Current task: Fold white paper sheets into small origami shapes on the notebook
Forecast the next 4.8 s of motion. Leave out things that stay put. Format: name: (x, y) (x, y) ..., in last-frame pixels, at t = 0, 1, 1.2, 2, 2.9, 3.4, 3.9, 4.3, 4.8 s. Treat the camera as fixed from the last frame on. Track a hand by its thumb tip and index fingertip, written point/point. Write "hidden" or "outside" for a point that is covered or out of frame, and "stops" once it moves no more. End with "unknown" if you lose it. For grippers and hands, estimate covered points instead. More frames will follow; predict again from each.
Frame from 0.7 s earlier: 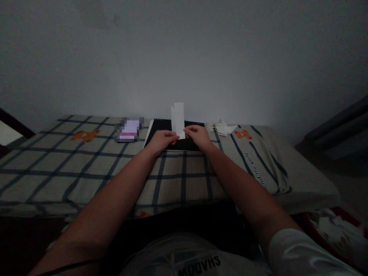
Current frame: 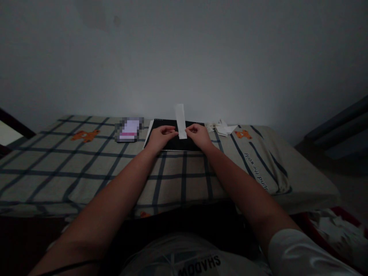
folded white paper sheet: (181, 121) (179, 127) (179, 128) (174, 132) (175, 131) (172, 124) (178, 125) (181, 127) (180, 130)
left hand: (179, 134)/(176, 129) (176, 130)/(176, 128) (176, 129)/(176, 130) (174, 128)/(173, 131) (171, 126)/(171, 128) (167, 123)/(167, 128) (166, 123)/(165, 121) (167, 127)/(168, 124) (172, 129)/(168, 126)
right hand: (185, 130)/(186, 131) (185, 129)/(185, 124) (184, 130)/(185, 130) (182, 134)/(181, 131) (183, 133)/(183, 131) (185, 128)/(186, 127) (189, 130)/(189, 129) (196, 126)/(194, 123) (198, 125)/(196, 129)

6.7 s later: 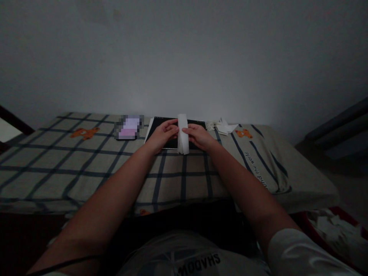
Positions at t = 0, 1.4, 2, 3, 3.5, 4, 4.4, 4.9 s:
left hand: (179, 129)/(179, 121) (179, 131)/(179, 131) (180, 133)/(180, 133) (180, 133)/(179, 132) (181, 133)/(180, 133) (180, 134)/(179, 134) (180, 134)/(180, 136) (179, 133)/(179, 133)

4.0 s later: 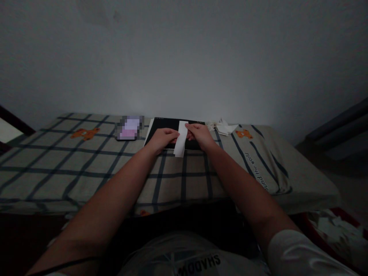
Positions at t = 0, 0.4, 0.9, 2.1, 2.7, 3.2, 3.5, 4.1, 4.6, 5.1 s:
folded white paper sheet: (181, 139) (181, 138) (180, 135) (181, 132) (180, 130) (182, 127) (182, 126) (182, 124) (181, 121) (178, 119)
right hand: (185, 125)/(185, 130) (183, 129)/(184, 133) (182, 131)/(183, 133) (183, 130)/(183, 133) (181, 132)/(182, 135) (182, 131)/(183, 133) (182, 130)/(183, 133) (181, 133)/(182, 135) stops

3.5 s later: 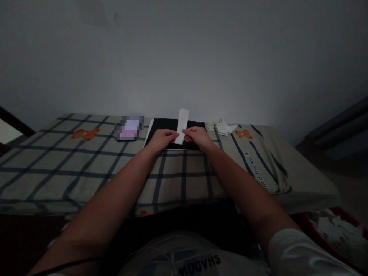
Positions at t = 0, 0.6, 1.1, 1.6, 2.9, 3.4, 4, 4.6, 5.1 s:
folded white paper sheet: (182, 126) (182, 124) (181, 121) (178, 119) (181, 136) (179, 139) (178, 142) (178, 142) (178, 137)
left hand: (180, 135)/(180, 135) (179, 134)/(179, 135) (180, 133)/(177, 133) (179, 132)/(177, 132) (181, 134)/(179, 135) (180, 133)/(179, 134) (180, 134)/(178, 135) (179, 133)/(178, 135) (176, 127)/(179, 128)

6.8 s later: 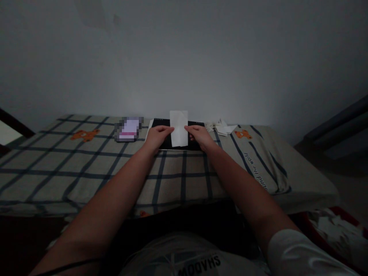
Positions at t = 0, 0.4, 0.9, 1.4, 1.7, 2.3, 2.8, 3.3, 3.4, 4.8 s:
folded white paper sheet: (179, 128) (179, 126) (179, 122) (179, 124) (179, 127) (181, 133) (180, 137) stops
left hand: (174, 129)/(173, 130) (174, 126)/(174, 128) (175, 127)/(174, 131) (176, 130)/(174, 122) (177, 132)/(176, 127) (178, 132)/(175, 129) (178, 131)/(177, 133) (177, 130)/(177, 130) stops
right hand: (185, 127)/(185, 131) (187, 125)/(185, 128) (186, 123)/(186, 126) (186, 126)/(187, 122) (186, 126)/(185, 127) (184, 128)/(185, 129) stops

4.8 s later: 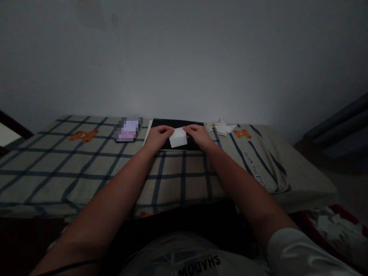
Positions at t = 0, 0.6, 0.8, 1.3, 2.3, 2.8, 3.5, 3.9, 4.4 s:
folded white paper sheet: (178, 137) (180, 136) (182, 133) (181, 131) (178, 129) (178, 129) (176, 128) (176, 127) (180, 128)

